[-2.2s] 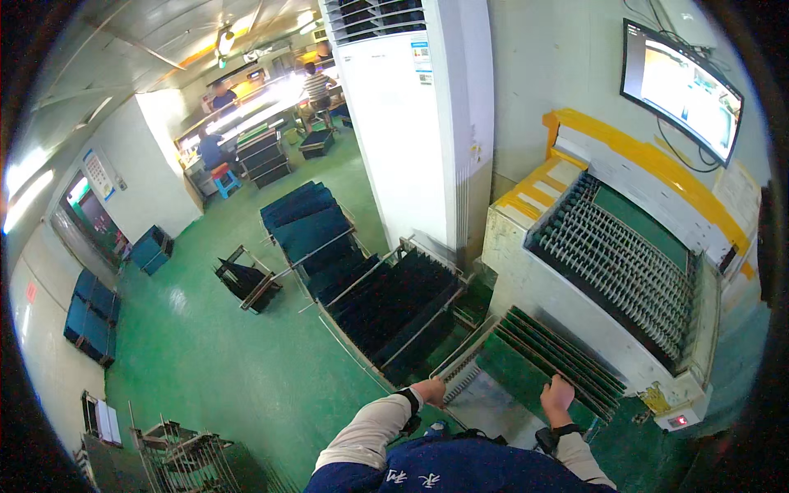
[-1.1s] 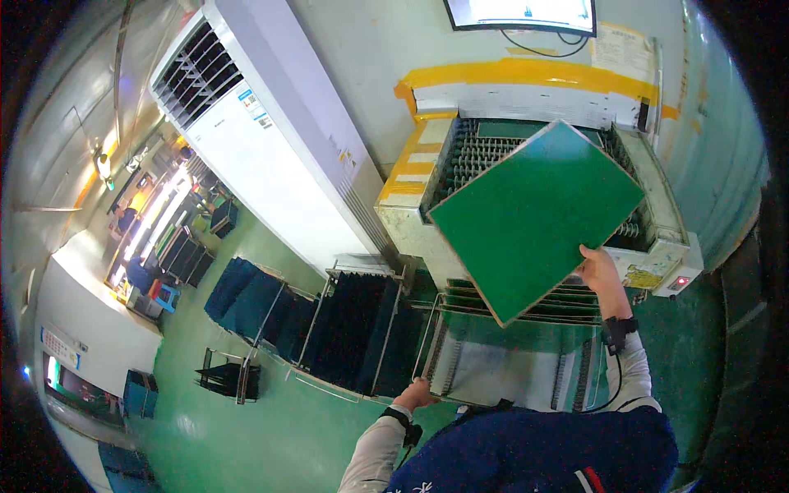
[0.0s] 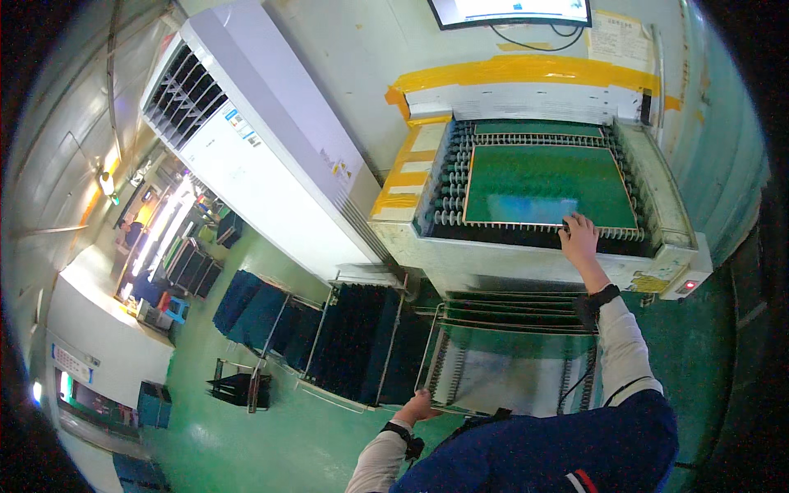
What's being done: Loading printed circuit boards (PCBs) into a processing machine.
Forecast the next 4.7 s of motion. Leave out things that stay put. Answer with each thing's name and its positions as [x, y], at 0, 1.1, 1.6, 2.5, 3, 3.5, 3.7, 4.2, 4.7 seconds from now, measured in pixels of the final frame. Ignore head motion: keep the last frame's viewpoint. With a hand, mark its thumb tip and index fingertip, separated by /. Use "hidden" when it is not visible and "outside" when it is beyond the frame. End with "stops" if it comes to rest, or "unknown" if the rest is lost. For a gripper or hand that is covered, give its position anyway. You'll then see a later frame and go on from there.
green circuit board: [518, 341] [518, 341] [501, 344] stops
right hand: [564, 233]/[568, 219] [535, 277]/[533, 268] [524, 342]/[521, 329] [525, 344]/[530, 337] [524, 336]/[530, 331] stops

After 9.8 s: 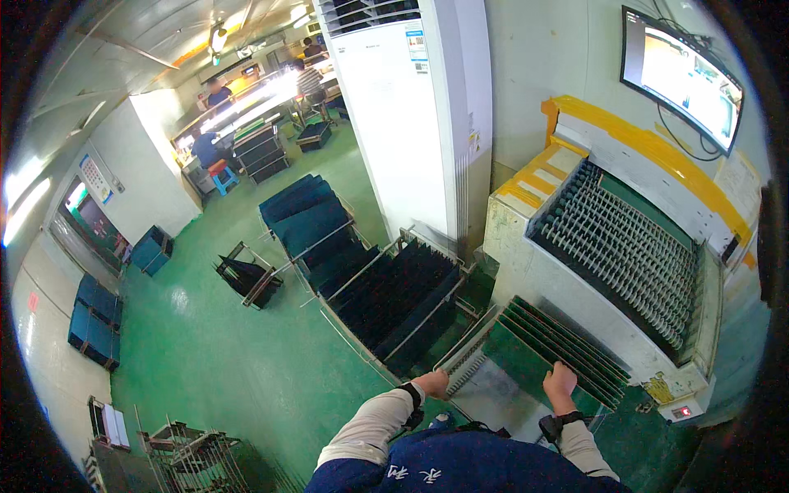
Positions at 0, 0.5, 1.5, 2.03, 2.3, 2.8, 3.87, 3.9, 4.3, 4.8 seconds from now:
green circuit board: [530, 369] [530, 367] [628, 273] [639, 259] [637, 250] [639, 246] [642, 228] stops
green circuit board: hidden hidden [551, 367] [551, 367] [551, 367] [551, 367] [551, 367] [551, 367] [544, 357] [533, 365]
left hand: [445, 399]/[442, 380] [444, 399]/[442, 379] [439, 400]/[434, 377] [441, 399]/[436, 376] [432, 400]/[432, 379] [431, 401]/[432, 379] [423, 400]/[425, 379] [422, 399]/[424, 378] [439, 403]/[434, 379] [442, 400]/[438, 377]
right hand: [550, 373]/[556, 372] [550, 371]/[557, 370] [652, 323]/[653, 316] [639, 290]/[636, 292] [631, 285]/[623, 289] [631, 276]/[624, 281] [608, 279]/[612, 270] [604, 282]/[608, 274] [555, 360]/[559, 350] [549, 368]/[555, 364]

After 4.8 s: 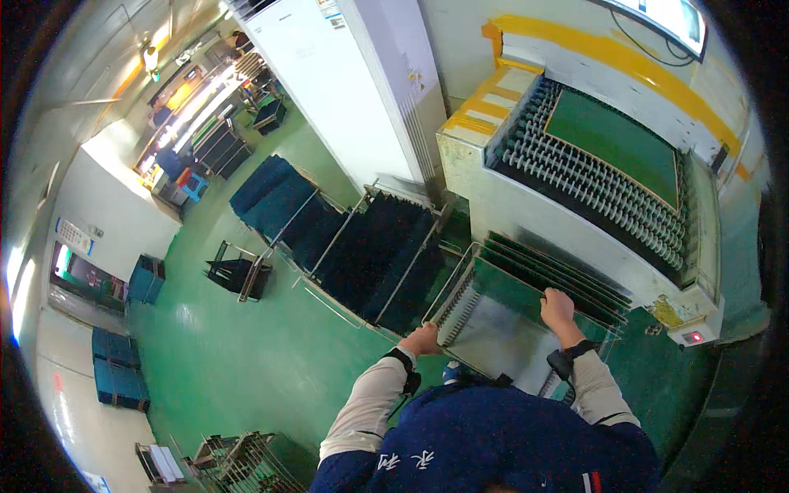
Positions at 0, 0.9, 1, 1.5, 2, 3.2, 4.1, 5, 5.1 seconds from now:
green circuit board: [524, 299] [516, 300] [516, 301] [514, 299] [530, 260] [598, 197] [610, 185] [587, 170] [587, 170]
right hand: [541, 300]/[547, 295] [546, 322]/[550, 294] [543, 323]/[548, 296] [540, 304]/[546, 305] [605, 273]/[609, 268] [608, 256]/[601, 261] [610, 238]/[600, 244] [547, 302]/[553, 295] [547, 302]/[554, 297]

